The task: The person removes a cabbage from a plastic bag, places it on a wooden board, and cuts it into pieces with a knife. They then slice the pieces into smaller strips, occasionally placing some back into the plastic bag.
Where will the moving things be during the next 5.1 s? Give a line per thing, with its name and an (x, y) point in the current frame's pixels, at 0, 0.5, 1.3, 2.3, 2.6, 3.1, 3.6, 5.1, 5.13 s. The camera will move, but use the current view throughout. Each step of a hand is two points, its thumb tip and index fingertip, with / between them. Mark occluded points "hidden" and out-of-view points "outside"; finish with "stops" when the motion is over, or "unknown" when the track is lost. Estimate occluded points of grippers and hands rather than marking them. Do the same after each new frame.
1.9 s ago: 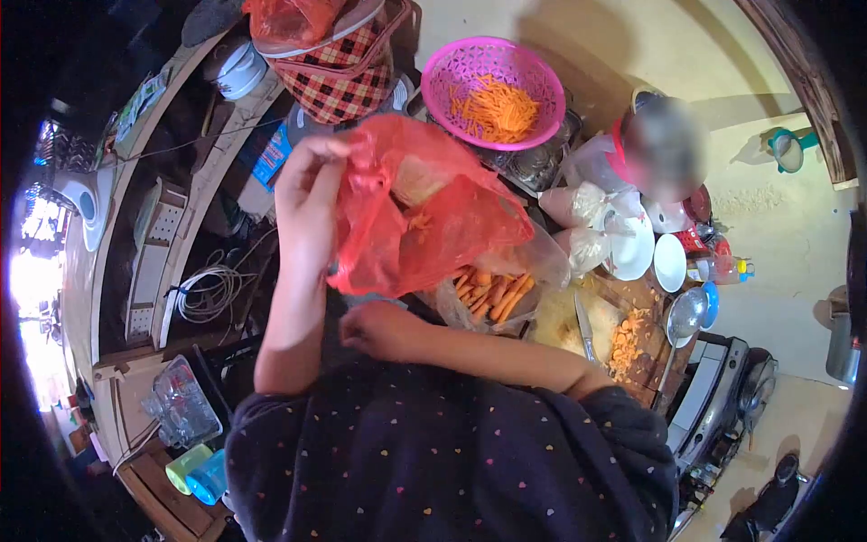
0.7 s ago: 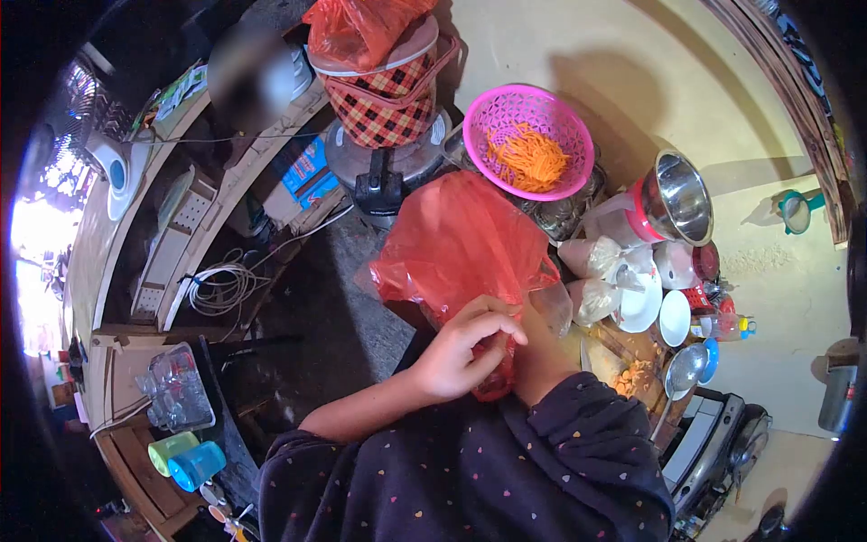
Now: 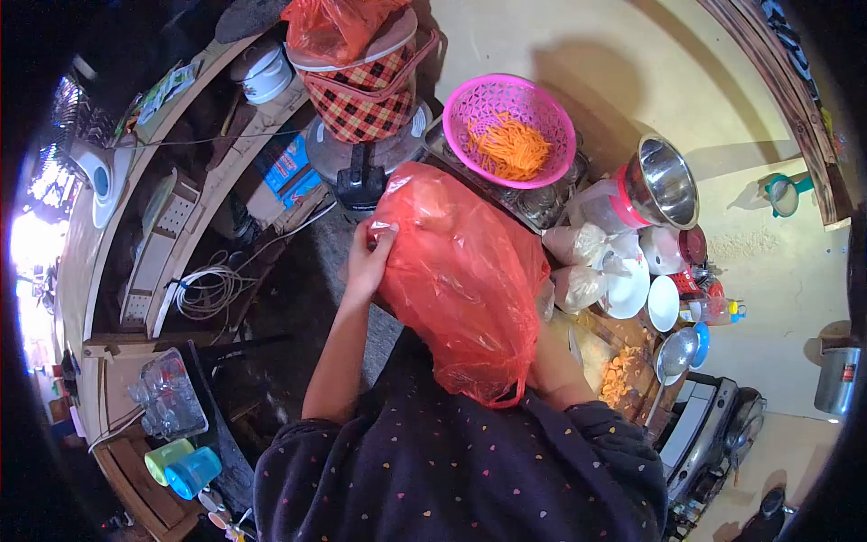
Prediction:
red plastic bag: (458, 278) (440, 271) (424, 253) (468, 248) stops
pale green cabbage: (440, 224) (472, 245) (578, 326) (571, 390) (568, 384) (563, 364) (613, 361) (618, 378) (618, 378)
kitchen knife: (574, 344) (574, 344) (574, 344) (574, 344) (574, 344) (591, 370) (615, 384) (624, 384) (625, 384)
left hand: (386, 227)/(382, 221) (335, 225)/(340, 225) (393, 208)/(403, 205) (565, 375)/(562, 342) (557, 372)/(548, 363) (555, 359)/(545, 345) (597, 383)/(604, 336) (599, 398)/(620, 357) (600, 398)/(620, 357)
right hand: (473, 305)/(477, 280) (501, 251)/(497, 235) (635, 359)/(612, 318) (607, 408)/(584, 381) (608, 384)/(595, 373) (594, 402)/(596, 398) (613, 413)/(614, 408) (641, 413)/(630, 419) (642, 413)/(632, 419)

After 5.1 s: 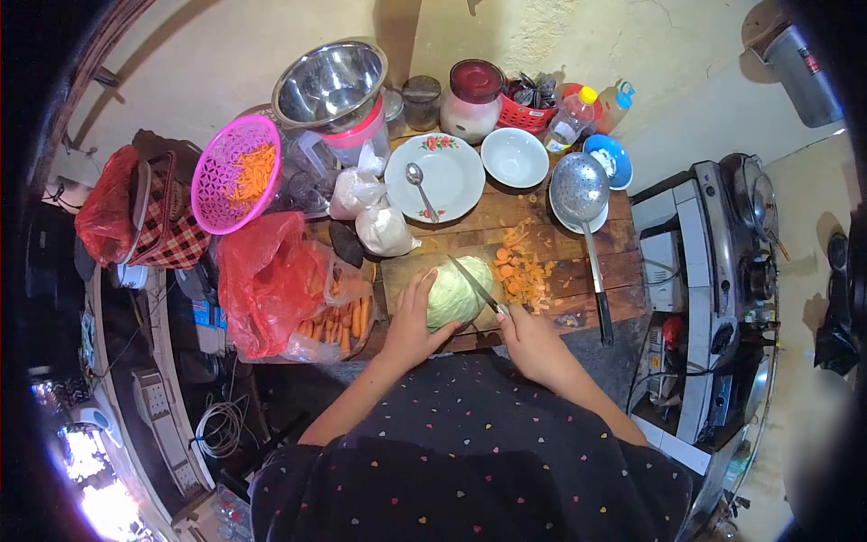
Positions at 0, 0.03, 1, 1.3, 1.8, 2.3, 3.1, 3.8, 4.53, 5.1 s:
kitchen knife: (480, 289) (479, 289) (471, 300) (471, 299) (467, 294) (466, 307) (477, 286) (478, 281) (481, 285) (469, 272)
left hand: (454, 324)/(432, 271) (455, 324)/(433, 272) (456, 342)/(449, 298) (455, 340)/(449, 296) (454, 335)/(445, 291) (448, 339)/(439, 296) (461, 322)/(447, 271) (466, 319)/(447, 264) (465, 319)/(449, 268) (457, 306)/(427, 255)
right hand: (505, 315)/(509, 324) (504, 315)/(510, 324) (483, 327)/(495, 331) (485, 328)/(496, 328) (477, 320)/(490, 320) (476, 337)/(488, 334) (485, 310)/(496, 314) (485, 305)/(496, 304) (491, 313)/(503, 315) (482, 297)/(490, 299)

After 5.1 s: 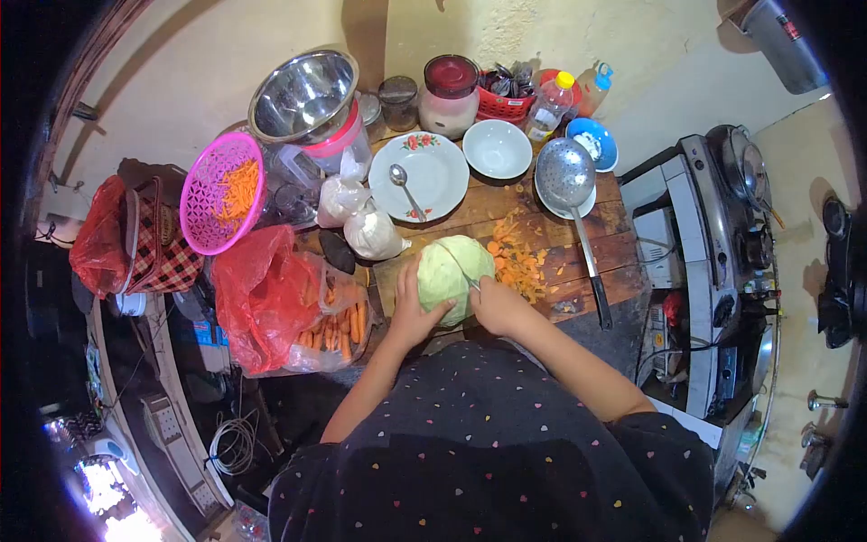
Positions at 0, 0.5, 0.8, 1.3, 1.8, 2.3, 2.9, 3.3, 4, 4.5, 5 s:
pale green cabbage: (454, 276) (436, 269) (456, 275) (456, 272) (458, 275) stops
kitchen knife: (461, 268) (423, 258) (448, 264) (459, 272) (458, 276) (464, 280) (464, 290) (460, 284) (458, 290) (457, 287) (476, 313)
left hand: (451, 303)/(417, 255) (436, 307)/(401, 259) (464, 320)/(426, 260) (466, 313)/(423, 255) (463, 317)/(426, 259) (465, 315)/(430, 255) (466, 319)/(436, 261) (537, 342)/(551, 314) (522, 352)/(522, 345) (513, 349)/(518, 340) (471, 287)/(483, 266)
right hand: (475, 293)/(483, 294) (443, 282)/(451, 279) (460, 290)/(474, 290) (481, 302)/(492, 303) (479, 312)/(491, 310) (485, 317)/(493, 311) (483, 327)/(492, 320) (482, 336)/(484, 326) (483, 345)/(485, 331) (483, 341)/(484, 327) (480, 326)/(488, 325)

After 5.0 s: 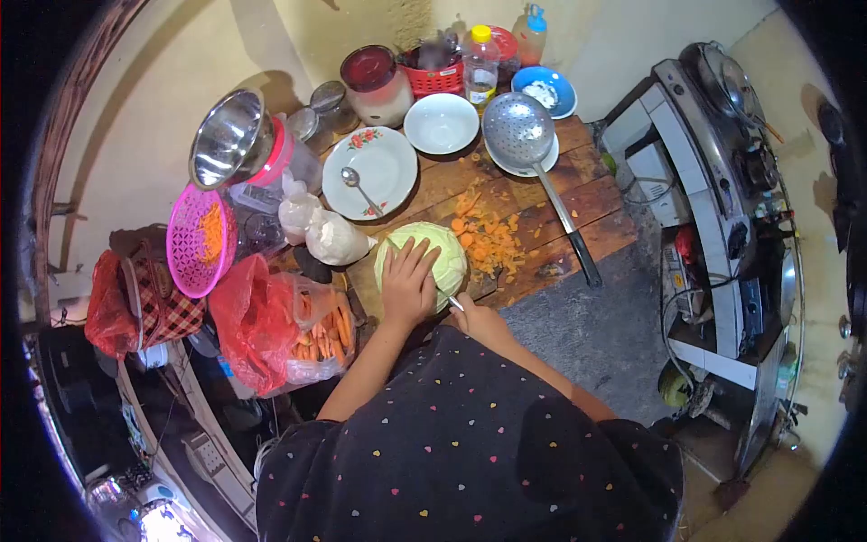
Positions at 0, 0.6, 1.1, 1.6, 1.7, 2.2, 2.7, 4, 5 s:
kitchen knife: (447, 297) (426, 268) (426, 268) (421, 269) (417, 265) (423, 270) (418, 272) (384, 256) (376, 254)
left hand: (429, 274)/(435, 250) (437, 282)/(447, 256) (440, 282)/(447, 257) (438, 283)/(441, 256) (433, 280)/(437, 253) (413, 275)/(382, 251) (405, 273)/(368, 250) (396, 271)/(376, 252) (397, 270)/(377, 250)
right hand: (453, 310)/(463, 306) (451, 311)/(462, 305) (454, 314)/(465, 309) (450, 311)/(463, 306) (445, 308)/(458, 305) (448, 304)/(452, 306) (444, 307)/(454, 309) (393, 270)/(403, 261) (393, 259)/(398, 256)

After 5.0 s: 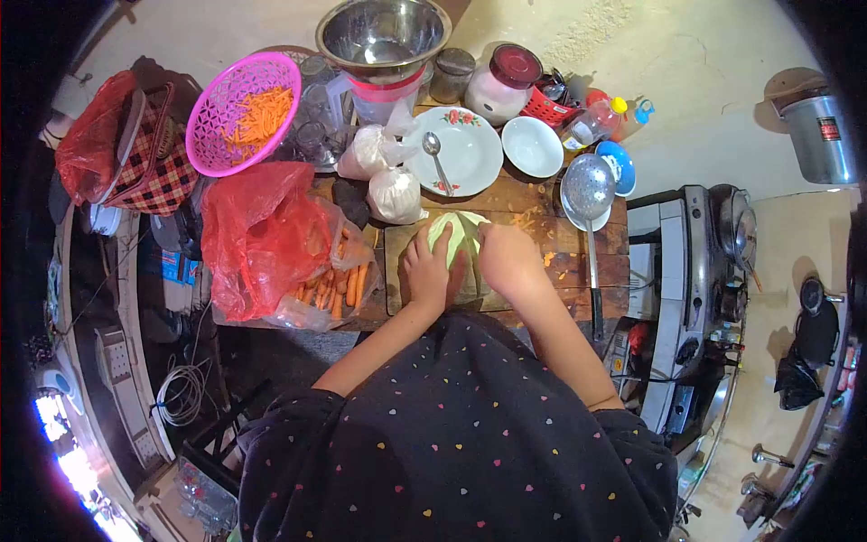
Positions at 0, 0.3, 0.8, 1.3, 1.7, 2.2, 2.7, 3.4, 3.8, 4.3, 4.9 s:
pale green cabbage: (458, 249) (459, 248) (462, 249) (464, 249) (466, 250) (468, 253) (471, 253) stops
kitchen knife: (470, 232) (465, 229) (458, 225) (467, 234) (470, 240) (474, 254) (469, 257) (465, 268) (468, 266) (462, 267) (466, 273)
left hand: (458, 254)/(446, 226) (459, 257)/(449, 225) (475, 293)/(447, 225) (472, 290)/(445, 227) (471, 289)/(447, 226) (466, 295)/(446, 226) (468, 299)/(451, 226) (472, 298)/(453, 226) (466, 296)/(445, 226) (469, 300)/(451, 232) (469, 288)/(443, 232)
right hand: (490, 244)/(488, 243) (476, 251)/(477, 248) (467, 240)/(468, 243) (478, 264)/(476, 251) (483, 279)/(477, 253) (490, 298)/(492, 294) (482, 307)/(486, 306) (480, 325)/(483, 319) (481, 318)/(489, 316) (473, 315)/(480, 313) (476, 315)/(478, 315)

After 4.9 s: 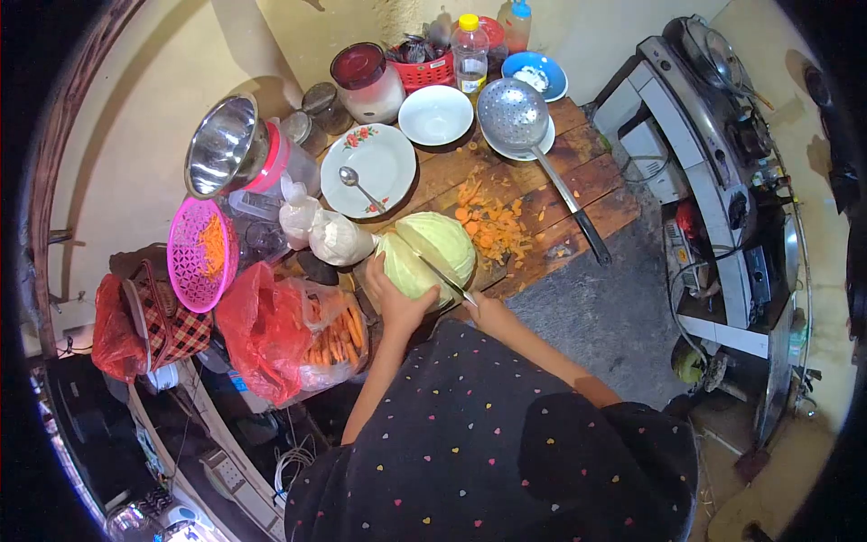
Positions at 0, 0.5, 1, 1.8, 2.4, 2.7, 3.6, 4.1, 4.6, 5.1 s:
smaller cut cabbage piece: hidden hidden hidden hidden (403, 285) (404, 288) (414, 302) (405, 290) stops
kitchen knife: (438, 270) (434, 267) (423, 260) (430, 266) (461, 298) (454, 284) (471, 293) (440, 297) (423, 291) (421, 284)
left hand: (435, 287)/(380, 254) (439, 291)/(382, 256) (429, 289)/(382, 257) (438, 297)/(381, 253) (433, 304)/(366, 273) (419, 302)/(357, 273) (413, 330)/(404, 284) (423, 311)/(382, 278) (424, 311)/(385, 280) (427, 314)/(392, 280)
right hand: (465, 303)/(471, 300) (457, 304)/(466, 299) (436, 288)/(444, 274) (456, 299)/(443, 269) (490, 328)/(482, 301) (482, 309)/(481, 291) (480, 309)/(487, 300) (458, 316)/(465, 303) (449, 314)/(459, 309) (440, 305)/(451, 300)

